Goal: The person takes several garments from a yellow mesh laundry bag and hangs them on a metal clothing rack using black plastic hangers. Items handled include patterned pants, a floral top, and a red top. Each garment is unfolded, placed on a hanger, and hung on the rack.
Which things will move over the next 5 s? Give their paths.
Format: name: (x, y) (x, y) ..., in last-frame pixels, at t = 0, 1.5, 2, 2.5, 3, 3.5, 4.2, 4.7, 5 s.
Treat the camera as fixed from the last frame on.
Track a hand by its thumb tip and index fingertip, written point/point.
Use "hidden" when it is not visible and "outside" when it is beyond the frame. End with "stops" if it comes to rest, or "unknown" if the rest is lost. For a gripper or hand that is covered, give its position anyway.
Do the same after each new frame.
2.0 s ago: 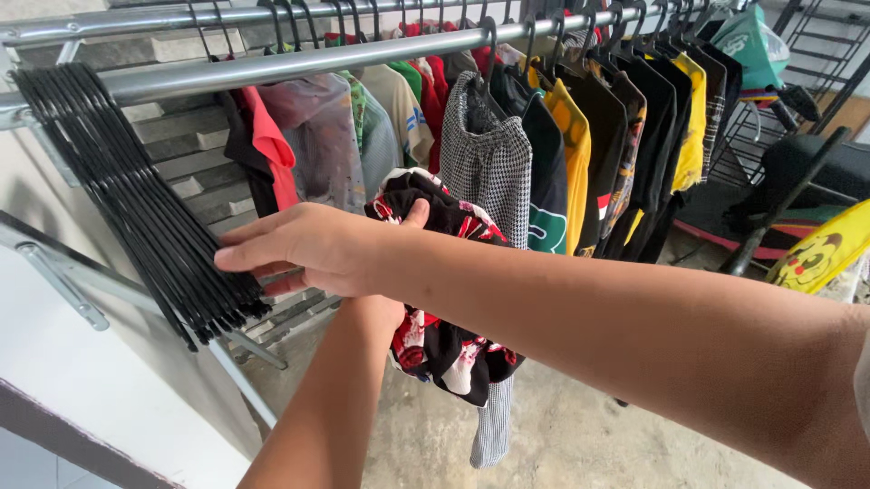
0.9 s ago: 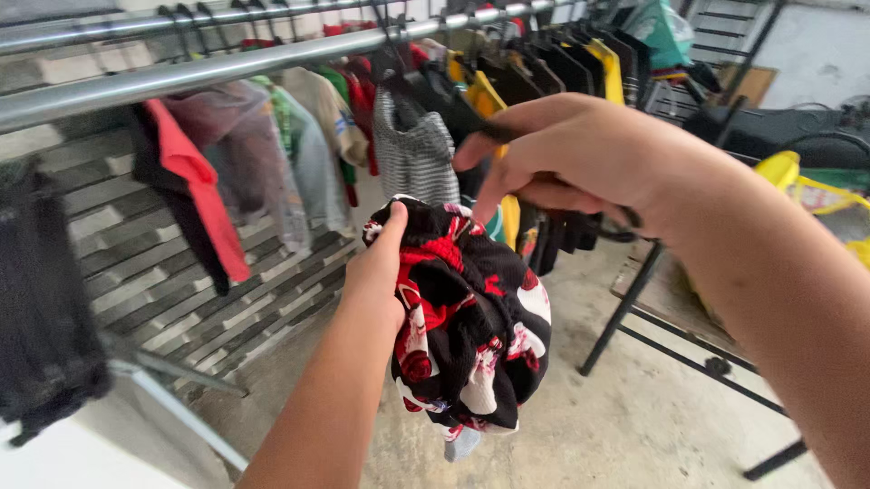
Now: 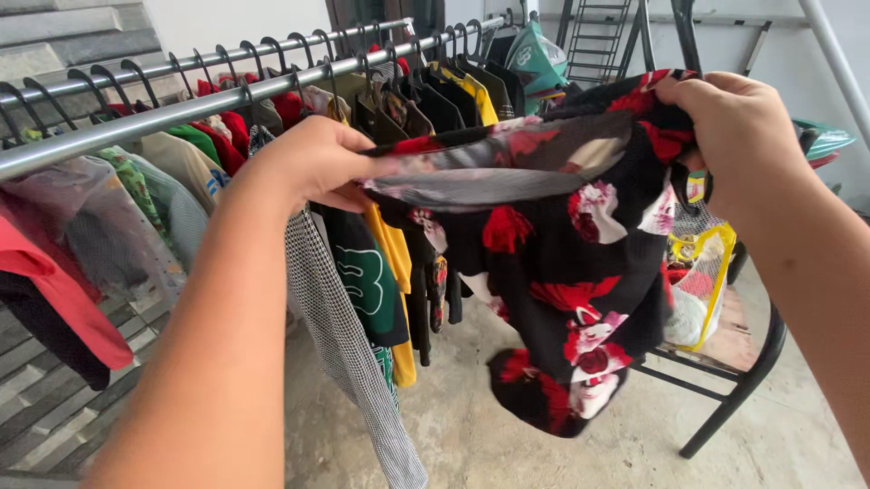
black pants with red and white print: (557, 251) hidden (388, 252) (422, 242) (461, 230) (431, 277) (426, 290) (427, 286) (422, 326)
black plastic hanger: (687, 88) (611, 95) (545, 112) (566, 109) (599, 42) (494, 88) (450, 167) (456, 116) (392, 183)
right hand: (665, 87)/(657, 93) (669, 93)/(637, 83) (558, 112)/(553, 115) (576, 90)/(571, 90) (590, 134)/(582, 137) (562, 202)/(592, 223) (593, 112)/(582, 114) (537, 136)/(538, 122) (488, 191)/(483, 180)

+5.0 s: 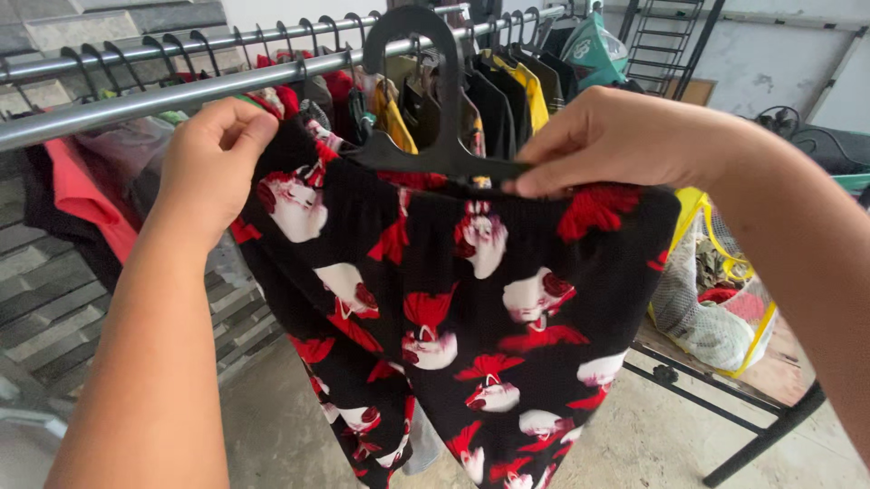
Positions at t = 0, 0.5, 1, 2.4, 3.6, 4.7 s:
black pants with red and white print: (449, 306) (389, 307) (337, 270) (287, 270) hidden hidden
black plastic hanger: (435, 156) (311, 141) (254, 99) (269, 140) hidden hidden
yellow mesh laundry bag: (710, 278) (710, 278) (710, 278) (710, 278) (710, 278) (790, 200)
left hand: (272, 124)/(269, 131) (215, 171)/(210, 172) (230, 217)/(240, 214) (447, 226)/(447, 233) (723, 159)/(723, 168) (770, 205)/(757, 208)
right hand: (532, 177)/(528, 166) (410, 152)/(384, 138) (334, 115)/(300, 104) (474, 300)/(470, 293) (837, 253)/(818, 262) (758, 236)/(754, 244)

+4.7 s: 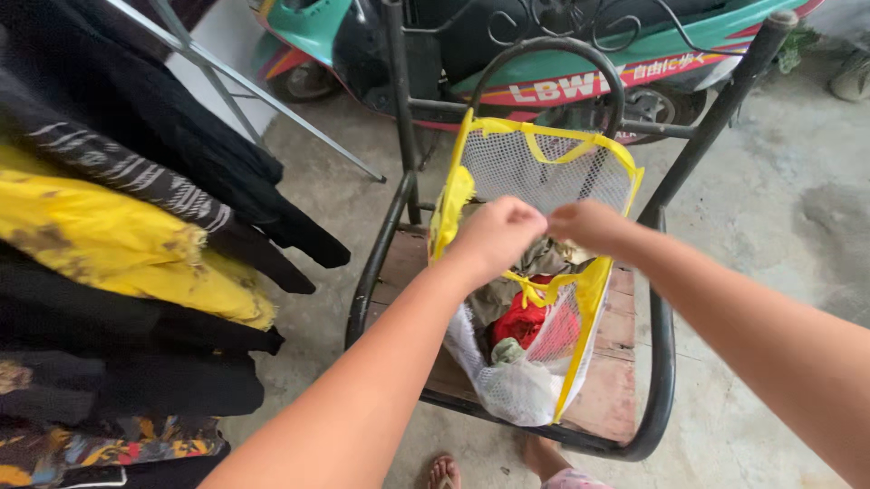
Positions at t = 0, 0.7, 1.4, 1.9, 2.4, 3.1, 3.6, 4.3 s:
pale green patterned pants: (517, 384) (517, 384) (547, 300) (551, 207) (562, 42) (530, 143) (513, 147) (515, 154)
yellow mesh laundry bag: (533, 278) (551, 225) (543, 233) (518, 276) (502, 295) stops
left hand: (536, 224)/(527, 216) (555, 327)/(544, 334) (553, 350)/(544, 350) (536, 271)/(469, 250) (463, 111)/(474, 117) (459, 42)/(463, 53) (395, 23)/(438, 1) (445, 83)/(412, 114)
right hand: (551, 227)/(553, 230) (528, 282)/(532, 284) (545, 286)/(546, 276) (638, 74)/(609, 80) outside outside (723, 29)/(670, 10) (737, 3)/(689, 10)

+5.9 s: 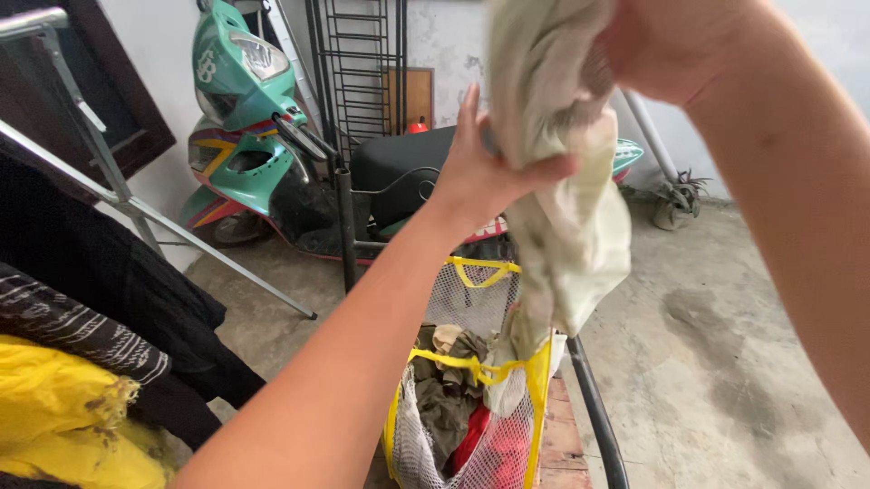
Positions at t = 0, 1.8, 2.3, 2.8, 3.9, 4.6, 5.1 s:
pale green patterned pants: (564, 190) (448, 156) (236, 412) hidden hidden hidden hidden
right hand: outside (538, 214)/(522, 212) (409, 301)/(340, 307) outside unknown

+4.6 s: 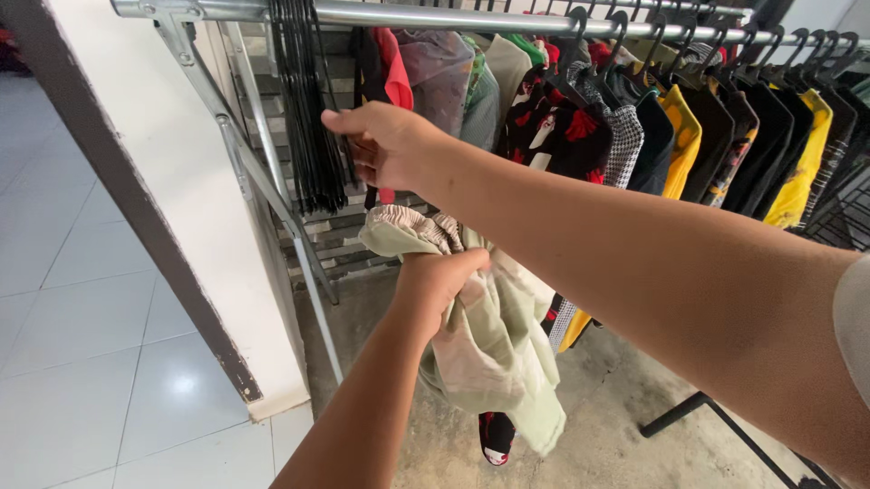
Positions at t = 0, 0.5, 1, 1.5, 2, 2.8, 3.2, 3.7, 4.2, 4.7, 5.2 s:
pale green patterned pants: (489, 333) (510, 322) (685, 281) (783, 279) (843, 288) (751, 302) (659, 276) (730, 293) (765, 314) (772, 325) (867, 295)
black plastic hanger: (333, 122) (500, 112) (682, 214) outside outside outside outside outside outside outside outside
left hand: (481, 259)/(463, 242) (516, 267)/(491, 254) (750, 191)/(708, 180) outside/(849, 124) outside outside outside outside outside outside outside
right hand: (324, 118)/(340, 122) (537, 134)/(555, 152) (750, 195)/(733, 209) outside/(839, 206) outside outside outside outside outside outside outside

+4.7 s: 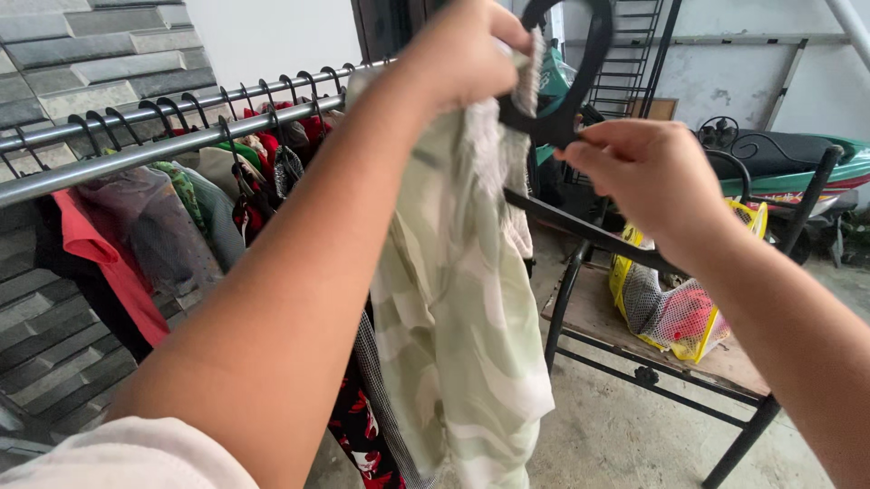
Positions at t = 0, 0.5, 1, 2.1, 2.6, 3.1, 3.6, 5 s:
pale green patterned pants: (462, 292) (470, 251) (459, 285) (419, 292) (434, 301) (446, 320) (444, 322) (327, 369)
black plastic hanger: (557, 163) (597, 177) (560, 80) (433, 118) (467, 141) (469, 143) (448, 127) (312, 201)
left hand: (498, 72)/(528, 50) (575, 24)/(546, 30) (476, 41)/(452, 53) (348, 109)/(316, 113) (374, 116)/(354, 131) (378, 117)/(362, 145) (257, 117)/(248, 135) (87, 143)/(101, 187)
right hand: (574, 152)/(572, 145) (591, 147)/(588, 139) (624, 135)/(623, 134) (619, 190)/(605, 183) (570, 136)/(558, 101) (519, 122)/(560, 144) (502, 134)/(525, 136) (368, 240)/(376, 226)

